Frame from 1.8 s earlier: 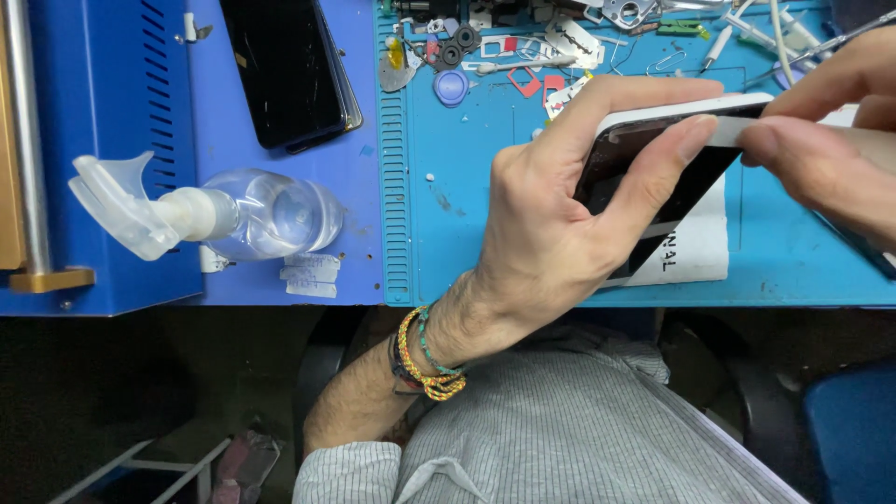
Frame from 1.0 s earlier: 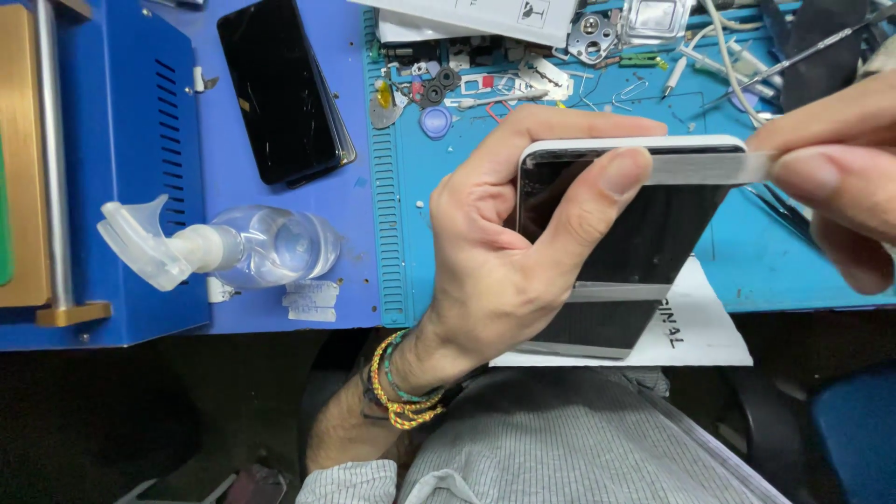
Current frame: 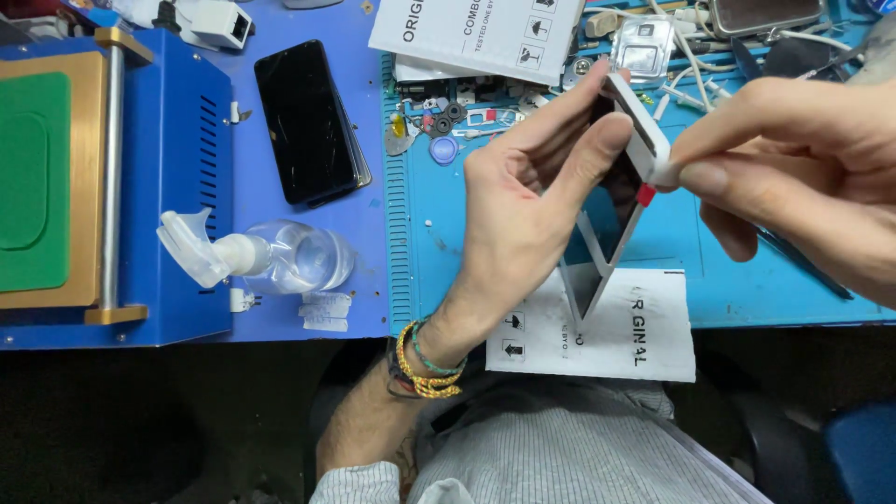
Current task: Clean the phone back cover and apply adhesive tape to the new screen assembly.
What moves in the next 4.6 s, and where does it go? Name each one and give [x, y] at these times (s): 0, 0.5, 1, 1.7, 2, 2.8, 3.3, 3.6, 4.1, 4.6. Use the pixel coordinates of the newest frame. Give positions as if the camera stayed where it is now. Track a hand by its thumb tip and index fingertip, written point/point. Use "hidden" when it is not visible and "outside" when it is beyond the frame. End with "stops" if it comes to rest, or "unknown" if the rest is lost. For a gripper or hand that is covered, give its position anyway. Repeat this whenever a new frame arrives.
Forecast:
white smartphone with taped black screen: [616, 196] [597, 203] [591, 218] [581, 197] [577, 196] [583, 208] [595, 207] [599, 207] [600, 201] [611, 190]
roll of masking tape: hidden hidden [806, 218] [724, 174] [733, 174] [694, 133] [701, 130] [710, 131] [706, 145] [713, 142]
left hand: [619, 135]/[604, 67] [643, 265]/[620, 116] [643, 284]/[609, 155] [569, 238]/[539, 118] [554, 230]/[573, 145] [558, 187]/[561, 156] [588, 180]/[580, 160] [608, 191]/[593, 164] [642, 190]/[596, 176] [672, 179]/[658, 147]

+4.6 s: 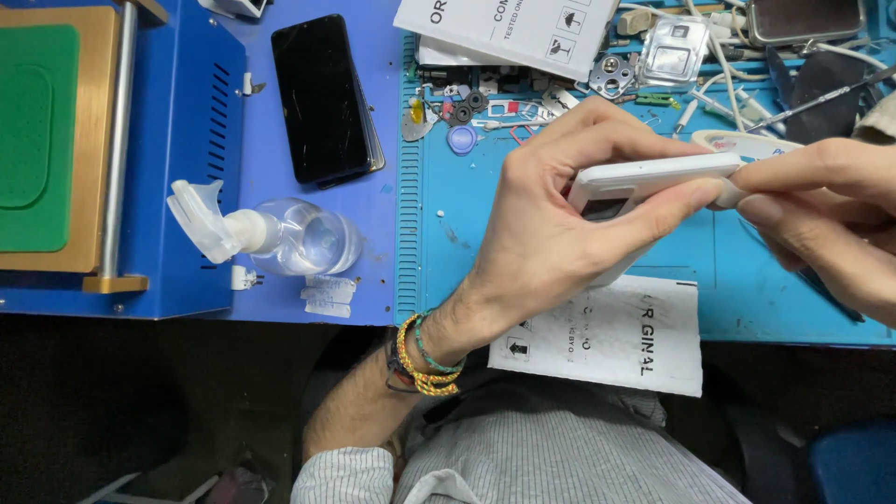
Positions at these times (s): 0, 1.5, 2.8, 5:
white smartphone with taped black screen: [644, 196] [626, 197] [615, 211] [596, 260]
roll of masking tape: [746, 154] [738, 191] [769, 113] hidden
left hand: [710, 189]/[698, 155] [669, 277]/[667, 101] [608, 224]/[661, 136] [525, 137]/[524, 121]
right hand: [754, 200]/[722, 189] [696, 266]/[658, 255] [683, 143]/[684, 149] unknown

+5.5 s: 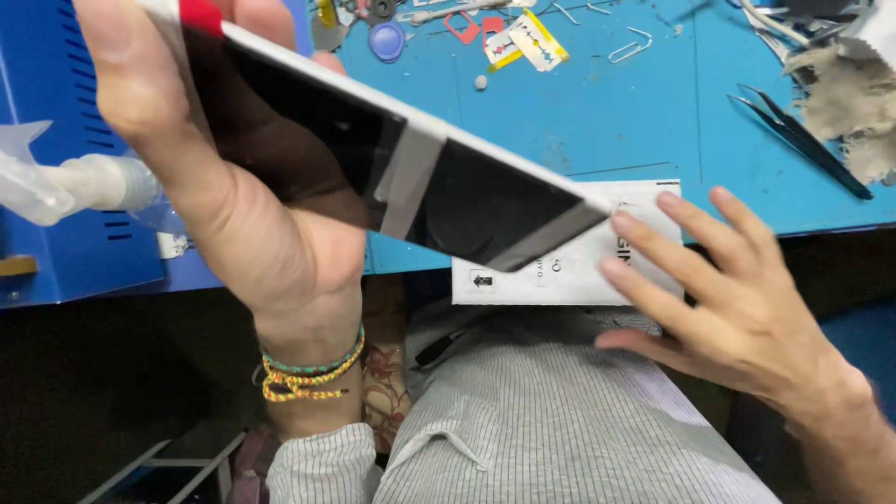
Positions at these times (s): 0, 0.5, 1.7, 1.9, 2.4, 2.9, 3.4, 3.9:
white smartphone with taped black screen: [385, 161] [299, 384] [554, 165] [597, 120] [581, 161] [567, 154] [598, 197] [632, 160]
white foam sleeve printed ORIGINAL: [567, 249] [623, 156] [543, 145] stops
left hand: [100, 43]/[206, 5] [138, 350]/[203, 322] [545, 8]/[549, 42] [495, 17]/outside [571, 66]/[563, 26] [586, 108]/[557, 87] [631, 180]/[589, 160] [617, 148]/[616, 94]
right hand: [606, 340]/[620, 269] [673, 252]/[620, 177] [601, 177]/[599, 162] [637, 133]/[645, 126] [662, 70]/[704, 172] [709, 114]/[673, 72] [624, 84]/[705, 124] [757, 144]/[714, 125]

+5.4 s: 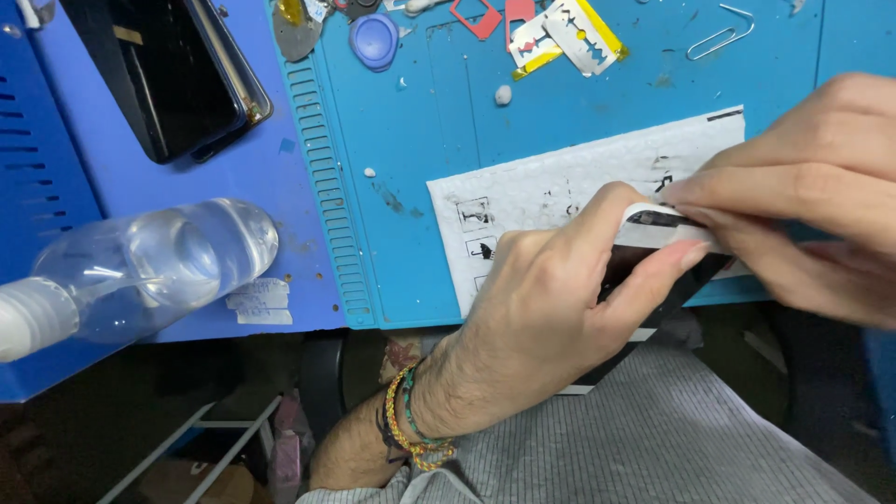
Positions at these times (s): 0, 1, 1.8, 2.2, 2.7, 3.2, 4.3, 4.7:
white smartphone with taped black screen: [658, 273] [642, 272] [644, 272] [649, 269] [646, 269] [647, 270] [645, 272] [682, 277]
left hand: [691, 254]/[636, 238] [690, 257]/[642, 232] [693, 257]/[641, 240] [695, 260]/[643, 238] [692, 260]/[646, 231] [694, 259]/[647, 232] [689, 258]/[645, 234] [714, 260]/[643, 255]
right hand: [687, 219]/[671, 189] [720, 233]/[687, 205] [701, 217]/[678, 199] [686, 217]/[668, 202] [699, 219]/[675, 202] [695, 223]/[667, 196] [711, 231]/[694, 209] [765, 249]/[742, 229]

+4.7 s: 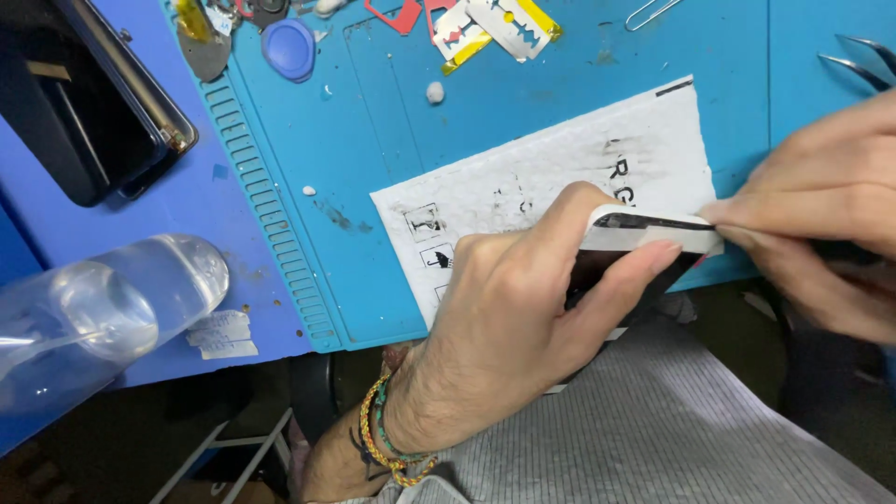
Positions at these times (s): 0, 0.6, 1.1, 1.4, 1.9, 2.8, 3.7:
white smartphone with taped black screen: [630, 273] [628, 296] [609, 326] [658, 184] [455, 174] [454, 196] [459, 184]
left hand: [660, 252]/[588, 252] [661, 248]/[616, 233] [627, 262]/[600, 163] [223, 274]/[502, 134] [467, 140]/[516, 58] [466, 159]/[407, 57] [482, 151]/[419, 56]
right hand: [724, 229]/[696, 210] [769, 212]/[740, 182] [657, 222]/[651, 248] outside [737, 204]/[756, 149] [703, 208]/[721, 184] [695, 226]/[712, 205]

